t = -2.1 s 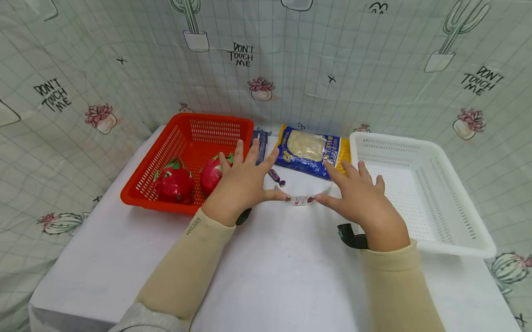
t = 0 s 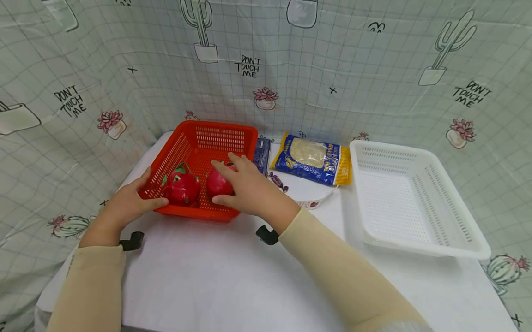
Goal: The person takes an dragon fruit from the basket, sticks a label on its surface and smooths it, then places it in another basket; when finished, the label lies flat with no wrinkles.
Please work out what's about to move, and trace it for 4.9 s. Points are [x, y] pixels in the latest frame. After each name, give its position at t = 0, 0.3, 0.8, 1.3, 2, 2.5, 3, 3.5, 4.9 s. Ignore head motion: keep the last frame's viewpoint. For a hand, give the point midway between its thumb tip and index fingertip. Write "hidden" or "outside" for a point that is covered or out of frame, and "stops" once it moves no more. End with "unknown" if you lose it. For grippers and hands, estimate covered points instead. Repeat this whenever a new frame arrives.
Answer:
pink dragon fruit with green tips: [219, 183] [219, 183] [219, 183] [220, 187] [217, 191] [217, 191] [214, 184] [214, 163] [323, 206]
right hand: [217, 181] [211, 179] [209, 177] [207, 176] [213, 196] [214, 199] [210, 194] [209, 176] [314, 207]

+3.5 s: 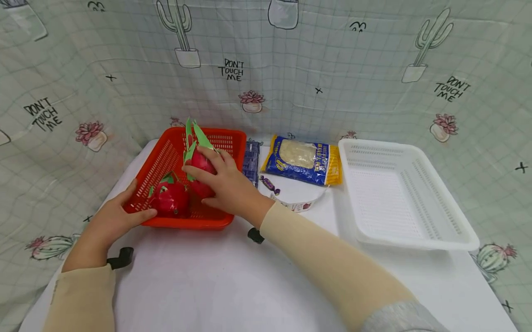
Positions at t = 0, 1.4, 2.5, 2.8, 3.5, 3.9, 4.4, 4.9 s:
pink dragon fruit with green tips: [202, 170] [316, 208] [306, 223] [299, 222] [294, 225] [292, 224] [294, 223] [297, 222]
right hand: [197, 183] [306, 210] [296, 223] [291, 222] [286, 218] [295, 213] unknown

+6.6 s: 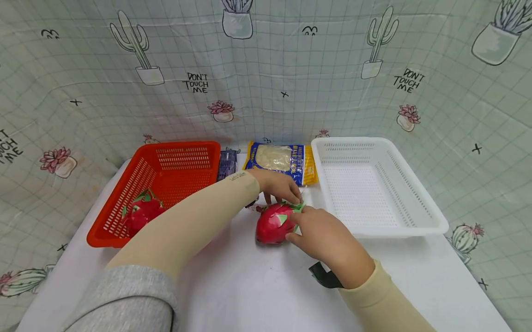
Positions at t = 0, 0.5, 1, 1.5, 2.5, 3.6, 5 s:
white strip of sticker labels: [268, 192] [276, 179] [270, 171] [271, 185] [279, 193] [271, 196] hidden
white label with a red fruit picture: hidden hidden [278, 138] [273, 160] [281, 177] [280, 175] [295, 172]
left hand: [301, 203] [286, 171] [276, 150] [271, 160] [278, 172] [269, 165] [265, 180]
right hand: [291, 230] [295, 228] [294, 200] [289, 167] [292, 171] [295, 169] [310, 164]

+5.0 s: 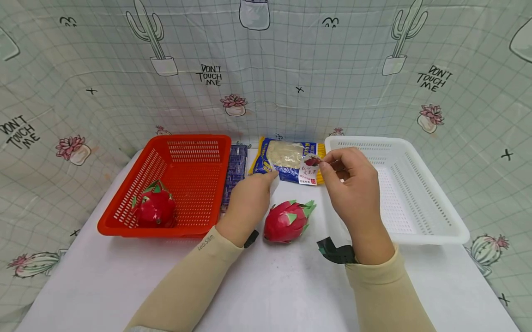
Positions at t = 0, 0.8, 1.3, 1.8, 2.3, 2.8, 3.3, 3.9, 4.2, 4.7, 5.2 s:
white label with a red fruit picture: [309, 172] [306, 176] [306, 176] [307, 177] [311, 175] [313, 198] [298, 219] stops
left hand: [276, 177] [275, 196] [296, 196] [300, 223] [297, 223] [300, 219] [296, 220] [296, 220] [295, 220] [296, 217] [297, 214]
right hand: [325, 164] [319, 167] [319, 168] [321, 168] [324, 168] [319, 194] [306, 215] [300, 215] [298, 218] [297, 212] [299, 206]

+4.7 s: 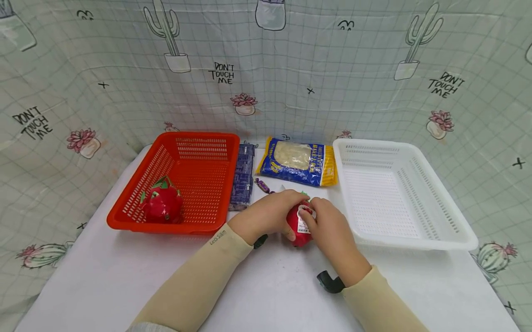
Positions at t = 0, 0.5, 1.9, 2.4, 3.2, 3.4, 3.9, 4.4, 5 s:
pink dragon fruit with green tips: [299, 225] [300, 224] [296, 224] [294, 221] [295, 221] [295, 219] [331, 191] [377, 178] [398, 181]
white label with a red fruit picture: [304, 219] [304, 220] [302, 219] [301, 226] [322, 219] [328, 217] [345, 212] [394, 200] hidden
left hand: [304, 218] [305, 215] [294, 199] [288, 199] [282, 199] [280, 197] [292, 197] [354, 208] [365, 214]
right hand: [305, 213] [307, 207] [289, 208] [288, 218] [289, 221] [290, 216] [324, 195] [370, 183] [386, 185]

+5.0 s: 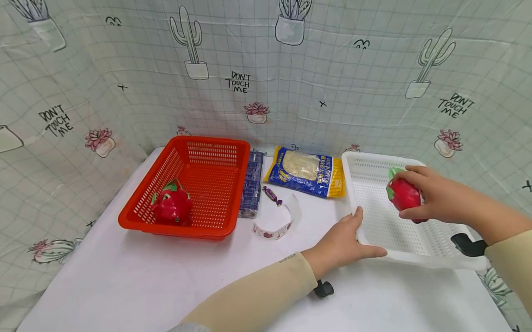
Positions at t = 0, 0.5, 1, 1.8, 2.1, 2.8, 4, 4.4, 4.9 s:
pink dragon fruit with green tips: [407, 195] [411, 217] [412, 232] [417, 238] stops
white label with a red fruit picture: hidden hidden hidden [439, 244] [438, 244] [438, 246] [426, 239] stops
right hand: [395, 197] [399, 215] [400, 231] [408, 239] [407, 239] [407, 239] [396, 221] [379, 209] [341, 208]

